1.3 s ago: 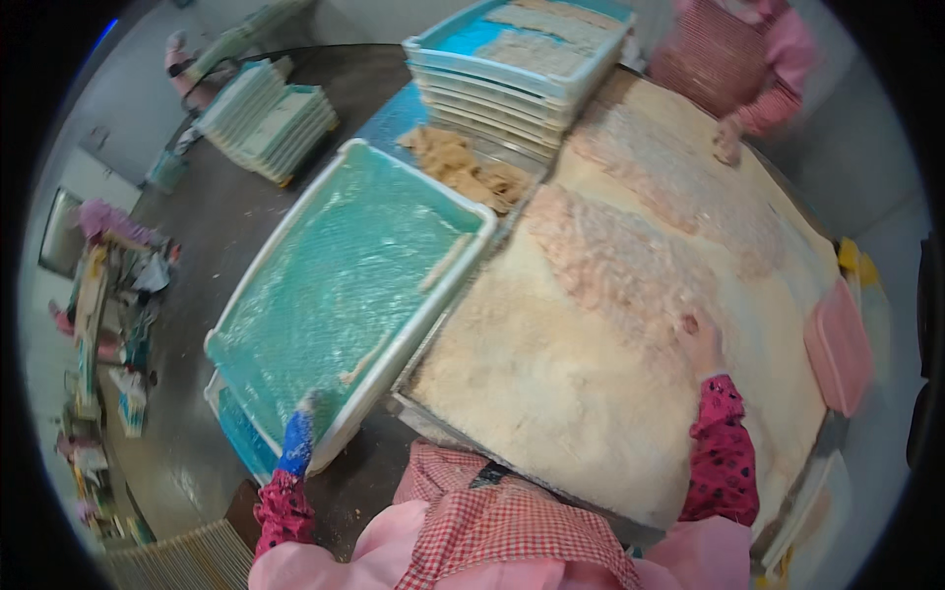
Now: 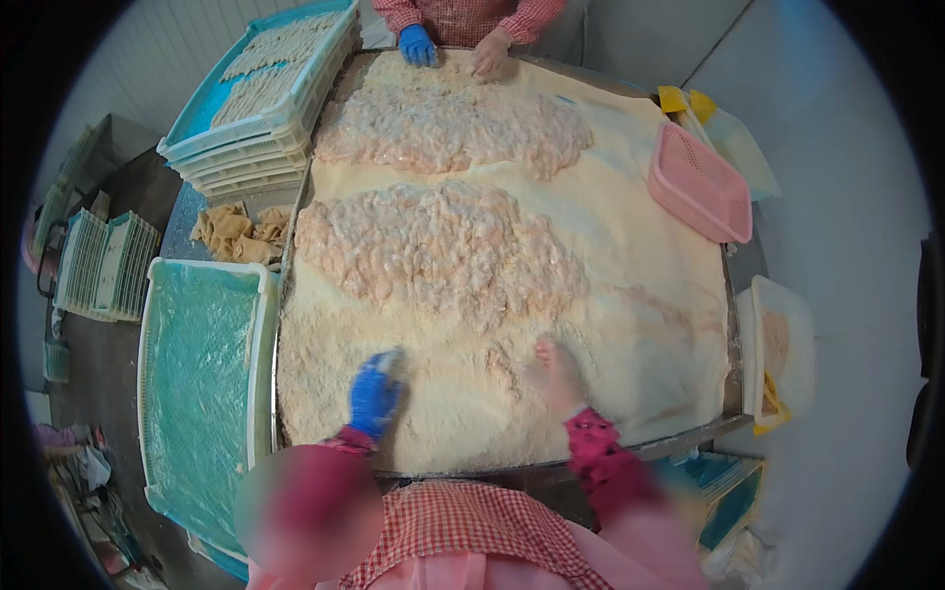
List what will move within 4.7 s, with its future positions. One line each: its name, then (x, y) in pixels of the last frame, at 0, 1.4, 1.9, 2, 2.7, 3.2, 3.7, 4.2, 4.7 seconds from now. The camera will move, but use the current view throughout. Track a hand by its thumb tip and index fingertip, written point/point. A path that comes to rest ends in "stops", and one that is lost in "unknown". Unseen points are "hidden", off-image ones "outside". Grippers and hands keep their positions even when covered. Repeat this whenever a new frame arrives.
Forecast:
breaded chicken strip: (502, 366) (479, 375) (448, 393) (397, 401) (147, 415) (236, 424) stops
breaded chicken strip: hidden hidden hidden hidden (531, 306) (522, 334) (511, 367) (479, 385) (438, 406)
left hand: (402, 381)/(399, 353) (451, 395)/(455, 370) (416, 378)/(437, 358) (408, 427)/(397, 376) (185, 415)/(184, 396) (234, 434)/(225, 415) (476, 406)/(480, 382) (423, 397)/(430, 373) (404, 383)/(420, 360)
right hand: (516, 376)/(528, 351) (518, 381)/(518, 360) (428, 391)/(423, 356) (423, 400)/(413, 362) (530, 317)/(532, 305) (501, 384)/(494, 369) (549, 375)/(564, 348) (523, 378)/(518, 359) (430, 389)/(429, 348)

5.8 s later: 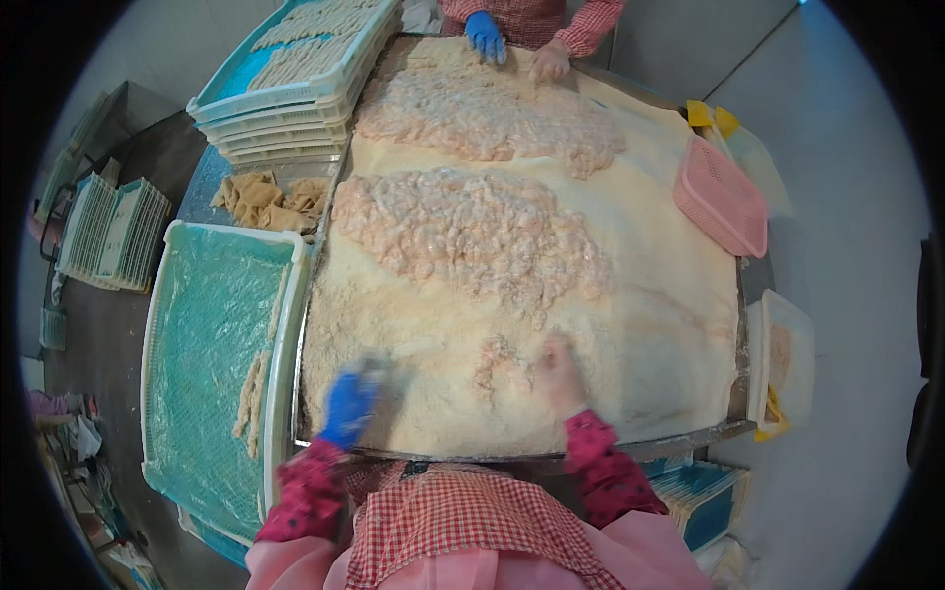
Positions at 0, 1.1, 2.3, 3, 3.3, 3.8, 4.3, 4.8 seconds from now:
breaded chicken strip: (489, 369) (489, 374) (439, 369) (454, 371) (462, 372) (478, 374) (274, 320) (274, 306)
left hand: (376, 375)/(375, 358) (434, 382)/(434, 379) (439, 364)/(435, 340) (429, 405)/(441, 375) (454, 392)/(453, 372) (451, 382)/(464, 348) (247, 318)/(268, 295) (256, 298)/(260, 283)
right hand: (537, 361)/(545, 338) (518, 377)/(519, 352) (520, 385)/(512, 372) (511, 387)/(505, 372) (505, 378)/(501, 359) (453, 413)/(441, 355) (493, 387)/(489, 368) (448, 375)/(436, 360)

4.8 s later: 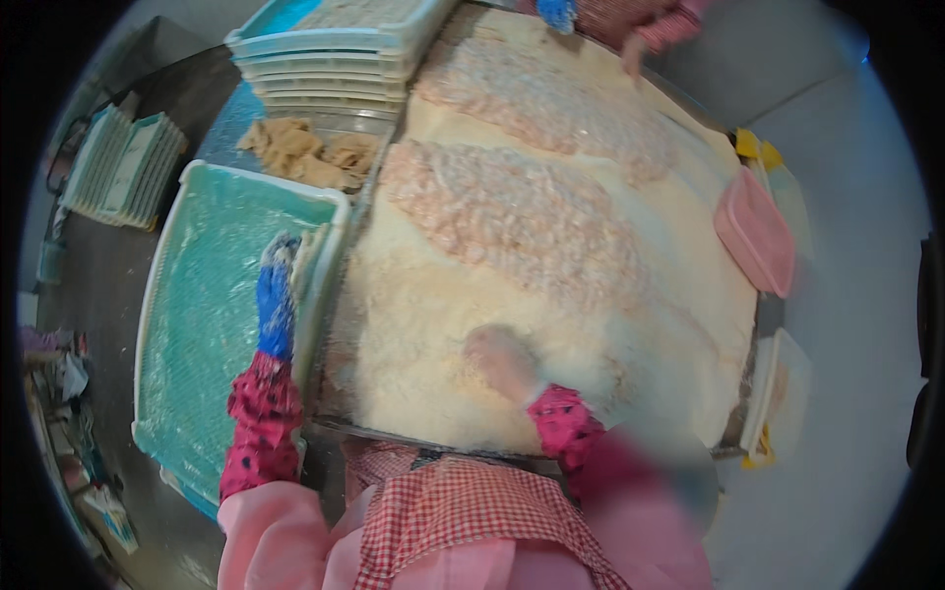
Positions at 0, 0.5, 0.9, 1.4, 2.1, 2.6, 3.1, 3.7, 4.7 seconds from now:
breaded chicken strip: hidden hidden hidden (512, 345) (447, 341) (482, 368) (510, 371) (326, 261) (289, 265)
left hand: (283, 256)/(287, 238) (505, 354)/(509, 343) (484, 369)/(494, 347) (483, 334)/(508, 321) (435, 329)/(454, 313) (482, 367)/(497, 343) (501, 382)/(500, 336) (297, 248)/(324, 227) (395, 321)/(382, 296)
right hand: (478, 363)/(468, 345) (591, 378)/(594, 360) (543, 365)/(541, 349) (520, 365)/(526, 349) (555, 376)/(555, 363) (494, 397)/(491, 371) (471, 411)/(450, 379) (468, 230)/(463, 215) (498, 361)/(517, 326)

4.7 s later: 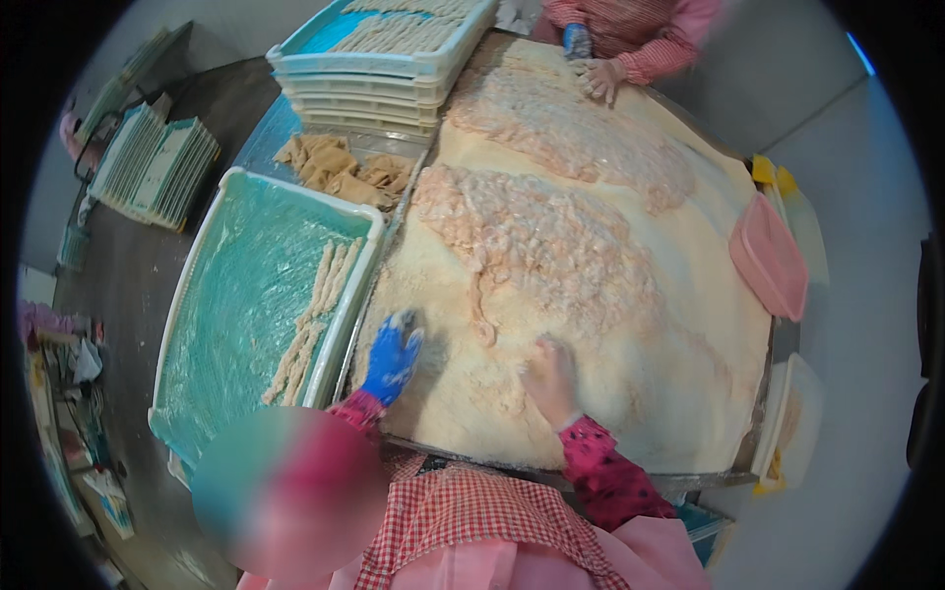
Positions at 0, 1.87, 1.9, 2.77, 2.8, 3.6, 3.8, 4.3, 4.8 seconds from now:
breaded chicken strip: (481, 307) (525, 384) (523, 374) (287, 327) (286, 324) (285, 357) stops
breaded chicken strip: hidden hidden hidden (491, 263) (490, 262) (486, 390) (511, 362) hidden hidden
left hand: (420, 336)/(409, 312) (513, 391)/(503, 347) (510, 395)/(497, 350) (272, 337)/(282, 324) (276, 331)/(288, 315) (469, 394)/(489, 358) (449, 366)/(457, 337) (500, 378)/(513, 355) (506, 399)/(511, 362)
right hand: (516, 378)/(535, 345) (508, 396)/(502, 353) (507, 398)/(501, 352) (494, 284)/(497, 267) (494, 284)/(497, 266) (503, 389)/(515, 362) (569, 389)/(577, 373) (560, 386)/(565, 369) (555, 387)/(574, 354)

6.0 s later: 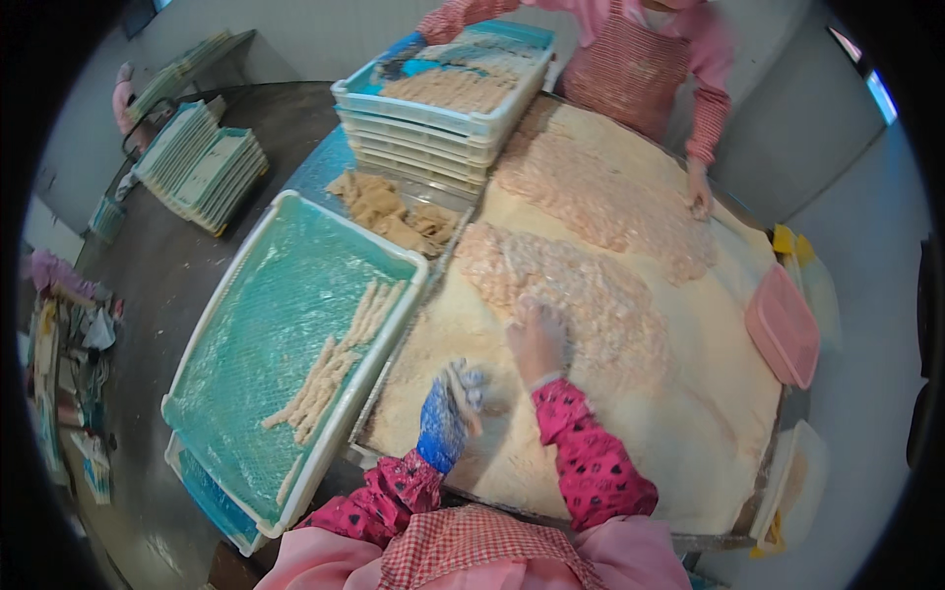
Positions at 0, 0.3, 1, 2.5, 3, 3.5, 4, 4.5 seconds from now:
breaded chicken strip: (464, 398) (344, 283) (356, 305) stops
breaded chicken strip: hidden hidden (483, 402) (498, 421) (459, 433) (303, 367) (309, 376) (308, 389)
breaded chicken strip: hidden hidden hidden hidden hidden (530, 426) (541, 441) (586, 444)
left hand: (435, 368)/(460, 355) (332, 296)/(331, 287) (407, 393)/(404, 369) (485, 394)/(511, 391) (431, 406)/(467, 404) (277, 348)/(285, 342) (275, 373)/(296, 366) (424, 441)/(421, 398)
right hand: (516, 328)/(529, 307) (515, 313)/(523, 300) (547, 413)/(560, 400) (550, 424)/(557, 399) (550, 444)/(551, 430) (561, 419)/(568, 397) (549, 444)/(546, 429) (585, 451)/(591, 431)

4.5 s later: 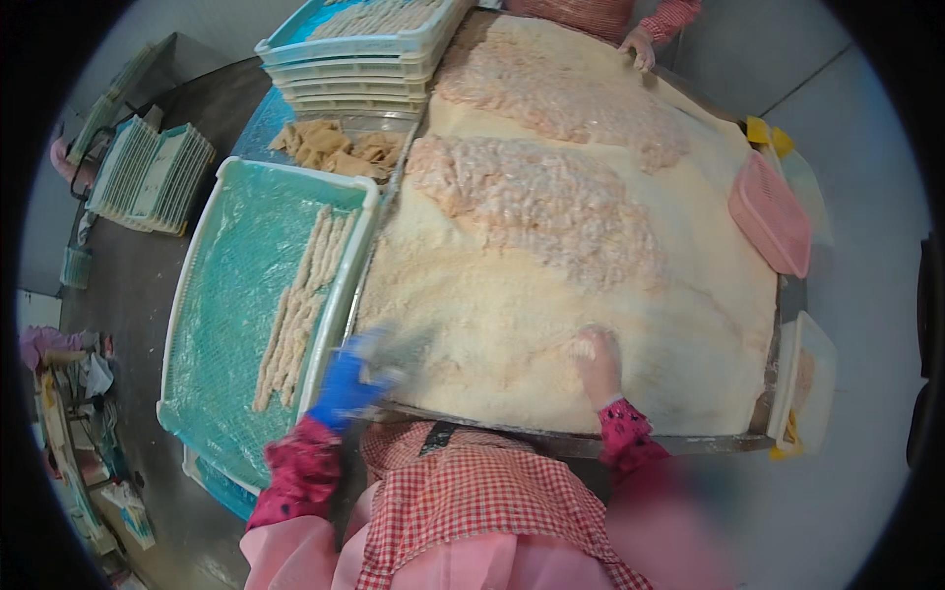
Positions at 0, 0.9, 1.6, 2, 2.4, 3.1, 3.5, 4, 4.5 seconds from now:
breaded chicken strip: (580, 348) (503, 326) (486, 356) (232, 223) (318, 225) (311, 233) stops
left hand: (403, 373)/(392, 327) (506, 335)/(513, 315) (467, 336)/(494, 326) (241, 224)/(251, 217) (316, 219)/(325, 207) (541, 333)/(550, 318) (561, 342)/(567, 328) (485, 340)/(496, 315) (438, 310)/(444, 285)
right hand: (580, 356)/(582, 334) (599, 369)/(603, 342) (537, 331)/(552, 295) (554, 339)/(558, 312) (493, 346)/(488, 317) (591, 346)/(599, 328) (621, 350)/(626, 342) (514, 355)/(509, 348) (582, 351)/(584, 331)

